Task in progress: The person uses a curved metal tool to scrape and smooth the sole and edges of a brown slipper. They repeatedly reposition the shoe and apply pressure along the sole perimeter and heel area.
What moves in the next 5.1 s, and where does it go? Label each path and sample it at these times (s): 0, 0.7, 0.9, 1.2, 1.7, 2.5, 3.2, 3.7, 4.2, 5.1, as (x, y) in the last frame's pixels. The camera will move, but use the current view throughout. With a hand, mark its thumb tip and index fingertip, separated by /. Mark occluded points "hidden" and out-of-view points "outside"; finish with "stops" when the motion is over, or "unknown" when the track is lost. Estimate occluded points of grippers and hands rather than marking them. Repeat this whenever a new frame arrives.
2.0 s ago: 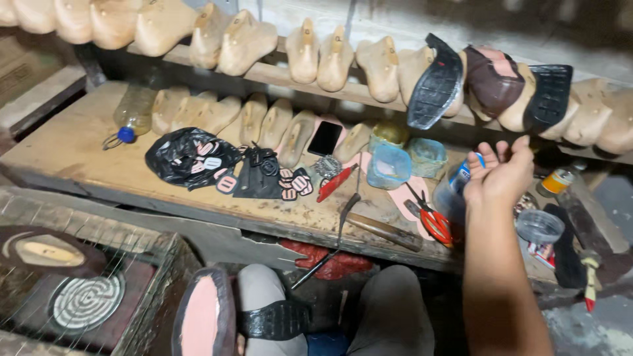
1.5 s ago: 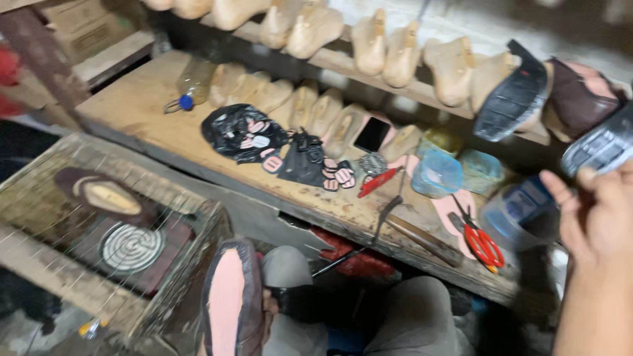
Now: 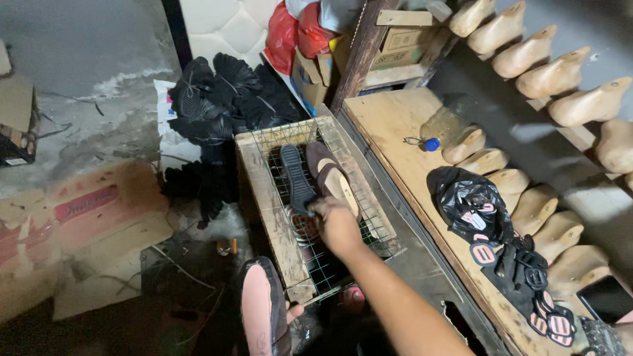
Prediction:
brown slipper with pink underside: (263, 311) (384, 337) outside outside outside outside outside outside outside outside
black ribbed rubber sole: hidden outside outside outside outside outside outside outside outside (468, 340)
black ribbed rubber sole: (298, 182) (335, 212) stops
left hand: (272, 275)/(289, 267) (382, 302)/(404, 304) outside outside outside outside/(612, 354) outside outside outside (537, 325)/(536, 320)
right hand: (317, 211)/(306, 199) outside outside outside outside outside outside outside outside outside

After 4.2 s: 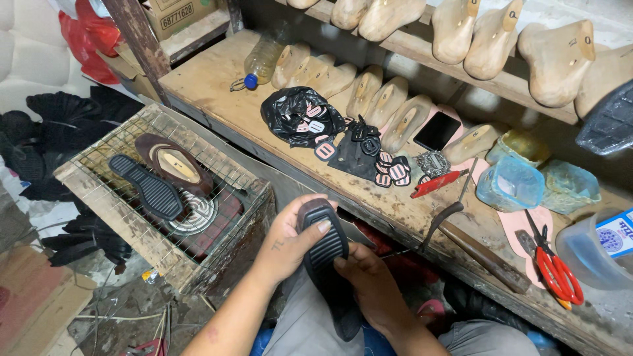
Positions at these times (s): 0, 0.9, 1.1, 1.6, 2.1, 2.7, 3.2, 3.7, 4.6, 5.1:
brown slipper with pink underside: (312, 249) (312, 244) (311, 245) (295, 249) (302, 234) (337, 250) (333, 271) (280, 288) (280, 288) (279, 295)
black ribbed rubber sole: (331, 269) (317, 228) (314, 230) (298, 238) (303, 245) (345, 272) (349, 284) (300, 302) (298, 309) (299, 314)
left hand: (325, 223)/(325, 198) (302, 185)/(305, 181) (289, 180)/(295, 181) (290, 214)/(286, 199) (264, 253)/(257, 239) (344, 296)/(323, 246) (350, 308)/(339, 271) (267, 223)/(285, 227) (286, 223)/(297, 225) (285, 231)/(300, 232)
right hand: (338, 260)/(329, 255) (336, 272)/(333, 238) (336, 282)/(339, 243) (322, 289)/(329, 251) (350, 249)/(357, 219) (383, 244)/(378, 225) (373, 233)/(365, 216) (310, 236)/(298, 224) (310, 283)/(311, 254) (310, 286)/(314, 259)

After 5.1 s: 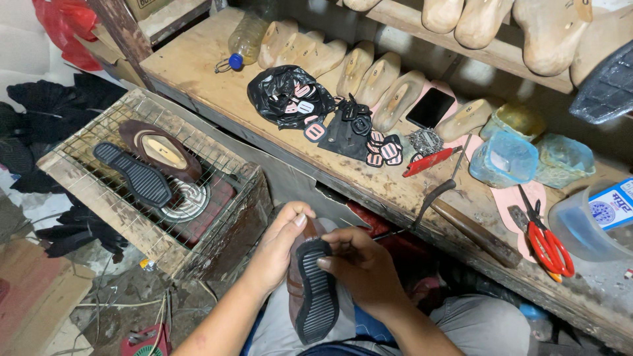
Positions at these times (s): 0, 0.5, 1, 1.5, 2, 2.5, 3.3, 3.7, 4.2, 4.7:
brown slipper with pink underside: (298, 274) (298, 267) (293, 236) (306, 254) (309, 246) (355, 253) (321, 257) (360, 247) (366, 254) (363, 271)
black ribbed rubber sole: (316, 290) (316, 287) (309, 251) (311, 268) (312, 258) (353, 262) (320, 268) (357, 259) (364, 267) (362, 286)
left hand: (300, 219)/(313, 219) (313, 260)/(316, 225) (300, 255)/(285, 222) (303, 276)/(300, 245) (303, 257)/(304, 236) (319, 256)/(323, 236) (287, 260)/(291, 244) (318, 255)/(321, 237) (324, 257)/(327, 243) (321, 272)/(329, 261)
right hand: (324, 265)/(326, 242) (320, 264)/(324, 245) (313, 258)/(308, 228) (313, 274)/(316, 257) (312, 258)/(317, 244) (325, 255)/(331, 243) (293, 260)/(300, 249) (328, 252)/(331, 243) (338, 262)/(346, 237) (354, 282)/(360, 275)

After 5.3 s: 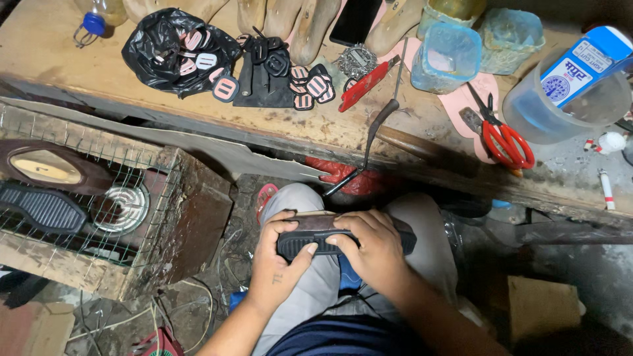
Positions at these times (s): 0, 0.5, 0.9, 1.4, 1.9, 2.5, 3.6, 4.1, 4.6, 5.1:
brown slipper with pink underside: (339, 224) (341, 223) (339, 218) (342, 218) (337, 218) (339, 224) (345, 224) (342, 209) (326, 201) (316, 198)
black ribbed rubber sole: (344, 244) (346, 242) (339, 236) (340, 236) (336, 233) (338, 239) (345, 241) (347, 226) (326, 214) (317, 215)
left hand: (311, 248)/(293, 224) (318, 241)/(297, 225) (312, 233)/(293, 221) (322, 235)/(337, 216) (325, 235)/(326, 221) (330, 249)/(324, 227) (336, 248)/(331, 215) (343, 236)/(345, 204) (324, 231)/(328, 199) (311, 226)/(313, 191)
right hand: (329, 239)/(338, 226) (331, 242)/(330, 229) (348, 238)/(354, 210) (345, 234)/(349, 228) (341, 238)/(343, 218) (346, 241)/(357, 227) (364, 247)/(376, 224) (363, 227)/(370, 211) (337, 217)/(350, 193) (332, 212)/(343, 186)

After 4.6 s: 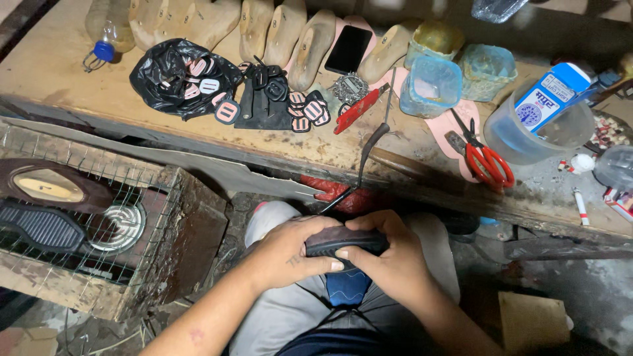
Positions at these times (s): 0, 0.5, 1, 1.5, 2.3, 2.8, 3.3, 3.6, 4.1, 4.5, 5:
brown slipper with pink underside: (334, 235) (324, 231) (282, 223) (306, 281) (319, 257) (323, 250) (325, 253) (329, 258) (327, 261) (330, 255) (325, 260)
black ribbed rubber sole: (335, 249) (325, 249) (276, 241) (307, 301) (319, 274) (319, 264) (323, 270) (326, 272) (324, 278) (326, 270) (320, 276)
left hand: (335, 269)/(338, 233) (321, 263)/(322, 225) (243, 235)/(241, 213) (299, 312)/(300, 285) (315, 271)/(314, 262) (315, 264)/(318, 249) (316, 272)/(323, 261) (335, 283)/(327, 267) (336, 283)/(322, 269) (337, 275)/(324, 263) (333, 282)/(323, 263)
right hand: (346, 251)/(359, 226) (340, 246)/(351, 219) (324, 286)/(328, 231) (323, 307)/(323, 277) (326, 269)/(332, 265) (331, 270)/(341, 244) (340, 267)/(349, 257) (343, 274)/(354, 256) (348, 287)/(357, 271) (352, 273)/(364, 251) (350, 279)/(359, 253)

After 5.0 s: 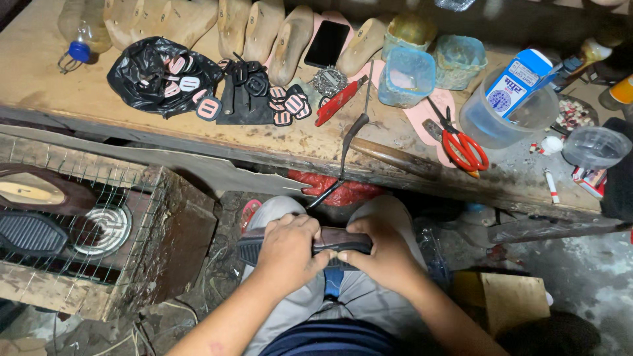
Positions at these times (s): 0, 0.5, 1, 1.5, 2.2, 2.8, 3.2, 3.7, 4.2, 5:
brown slipper with pink underside: (318, 237) (306, 231) (306, 219) (311, 205) (306, 218) (303, 218) (310, 215) (298, 224) (308, 217) (324, 216)
black ribbed rubber sole: (315, 253) (304, 251) (307, 240) (311, 225) (305, 239) (303, 241) (309, 239) (297, 244) (320, 232) (336, 223)
left hand: (328, 257)/(317, 239) (298, 255)/(297, 240) (302, 233)/(305, 220) (304, 220)/(309, 207) (294, 239)/(295, 221) (297, 230)/(294, 218) (303, 223)/(298, 206) (281, 244)/(272, 211) (322, 242)/(320, 195) (328, 242)/(325, 193)
right hand: (345, 255)/(353, 229) (311, 258)/(313, 237) (314, 235)/(317, 231) (316, 221)/(327, 205) (316, 243)/(318, 222) (308, 231)/(315, 222) (311, 230)/(315, 206) (321, 241)/(319, 210) (314, 233)/(308, 203) (323, 229)/(330, 207)

